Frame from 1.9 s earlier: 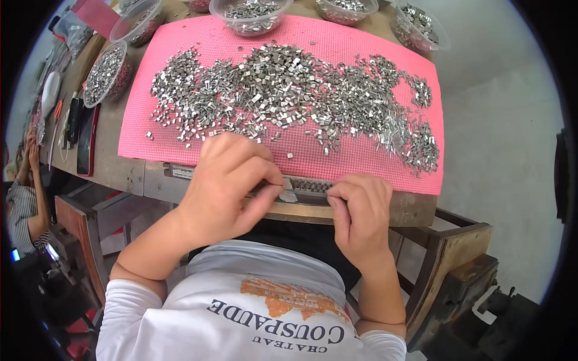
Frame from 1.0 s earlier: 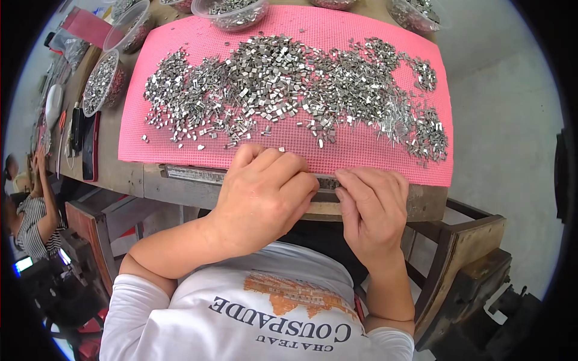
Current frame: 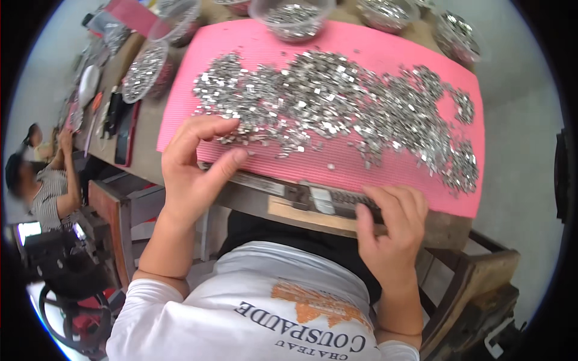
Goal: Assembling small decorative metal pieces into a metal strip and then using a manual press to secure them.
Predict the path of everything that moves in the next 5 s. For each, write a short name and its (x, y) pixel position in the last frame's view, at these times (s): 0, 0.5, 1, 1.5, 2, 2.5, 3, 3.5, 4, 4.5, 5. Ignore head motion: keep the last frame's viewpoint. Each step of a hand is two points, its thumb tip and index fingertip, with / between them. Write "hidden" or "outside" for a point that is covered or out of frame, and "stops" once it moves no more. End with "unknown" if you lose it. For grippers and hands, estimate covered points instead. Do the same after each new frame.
hinged metal jig with slotted strip: (318, 199) (318, 199) (318, 199) (318, 199) (318, 199) (318, 199) (324, 202) (326, 211) (323, 201) stops
left hand: (243, 158)/(234, 127) (249, 160)/(254, 148) (226, 153)/(232, 142) (226, 152)/(224, 146) (337, 210)/(345, 205) (342, 208)/(357, 204) (283, 204)/(291, 170) (289, 220)/(296, 202) (292, 208)/(296, 184) (308, 153)/(304, 146) (303, 154)/(310, 142)
right hand: (362, 210)/(369, 191) (380, 212)/(384, 194) (392, 210)/(398, 193) (401, 212)/(406, 196) (401, 209)/(408, 197) unknown

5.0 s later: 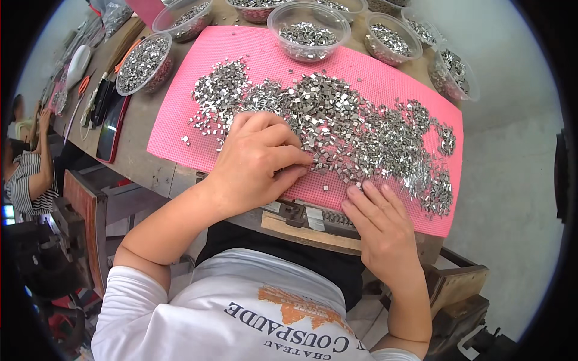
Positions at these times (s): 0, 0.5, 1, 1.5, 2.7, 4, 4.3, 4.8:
left hand: (296, 171)/(305, 161) (308, 164)/(314, 156) (290, 188)/(300, 183) (291, 188)/(304, 178) (294, 179)/(307, 171) (295, 186)/(302, 181) stops
right hand: (363, 224)/(349, 202) (368, 220)/(369, 203) (359, 214)/(358, 203) (356, 210)/(357, 202) (359, 192)/(359, 187) (357, 211)/(351, 199) (356, 208)/(352, 201) (347, 202)/(351, 189)

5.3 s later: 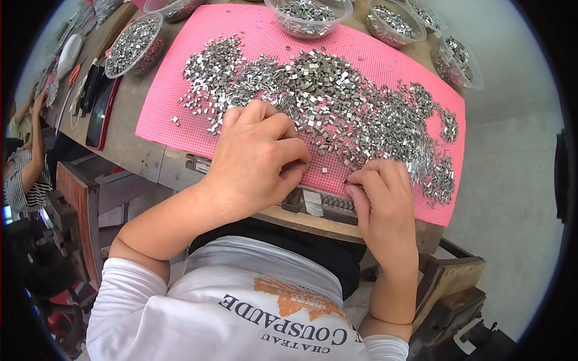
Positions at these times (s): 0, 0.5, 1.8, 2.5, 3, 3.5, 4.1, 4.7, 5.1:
left hand: (294, 166)/(299, 160) (294, 167)/(297, 161) (304, 205)/(320, 199) (308, 206)/(320, 200) (306, 206)/(323, 196) (309, 159)/(320, 152) (301, 161)/(314, 157) (310, 168)/(317, 165) (310, 172)/(318, 170)
right hand: (351, 189)/(356, 180) (345, 185)/(350, 177) (343, 209)/(346, 200) (334, 208)/(337, 201) (333, 206)/(335, 203) outside (375, 217)/(379, 212) (354, 200)/(356, 194) (382, 192)/(385, 186)

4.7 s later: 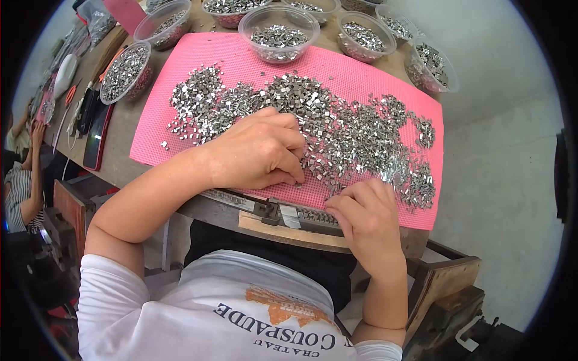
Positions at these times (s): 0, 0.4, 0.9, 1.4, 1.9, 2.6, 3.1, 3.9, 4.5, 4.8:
left hand: (289, 184)/(295, 181) (289, 188)/(296, 185) (284, 189)/(297, 179) (292, 186)/(300, 179) (287, 189)/(297, 181) (290, 186)/(299, 180) (288, 184)/(296, 181) (308, 220)/(318, 216) (295, 221)/(309, 213) (299, 219)/(314, 212)
right hand: (333, 211)/(334, 206) (360, 202)/(362, 196) (347, 198)/(354, 195) (347, 191)/(350, 192) (350, 191)/(351, 187) (354, 193)/(355, 188) (347, 188)/(352, 185) (334, 225)/(334, 211) (335, 226)/(338, 215) (333, 225)/(334, 213)

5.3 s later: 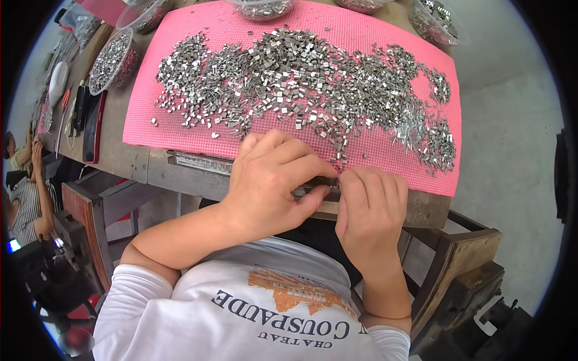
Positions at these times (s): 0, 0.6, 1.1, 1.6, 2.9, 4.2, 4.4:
left hand: (310, 187)/(323, 173) (293, 182)/(303, 167) (286, 179)/(310, 167) (290, 132)/(292, 117) (285, 151)/(290, 139) (280, 147)/(284, 141) (282, 150)/(284, 145)
right hand: (343, 192)/(346, 174) (341, 188)/(341, 177) (366, 184)/(367, 166) (343, 165)/(337, 155) (358, 169)/(358, 161) (352, 168)/(344, 161) (354, 169)/(351, 160)

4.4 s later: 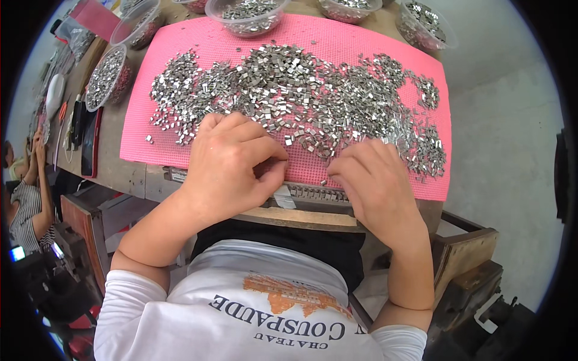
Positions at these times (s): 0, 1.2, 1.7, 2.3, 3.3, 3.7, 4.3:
hinged metal jig with slotted strip: (284, 197) (284, 197) (284, 197) (273, 203) (324, 215) (312, 202) (316, 202)
left hand: (273, 164)/(275, 159) (316, 200)/(333, 190) (210, 199)/(208, 176) (204, 230)/(157, 233) (303, 214)/(313, 204) (218, 360)/(280, 312) (316, 183)/(346, 166)
right hand: (344, 179)/(340, 171) (349, 205)/(352, 193) (354, 200)/(354, 192) (349, 207)/(360, 194) (342, 234)/(357, 222) (349, 223)/(374, 200) (403, 204)/(415, 192)

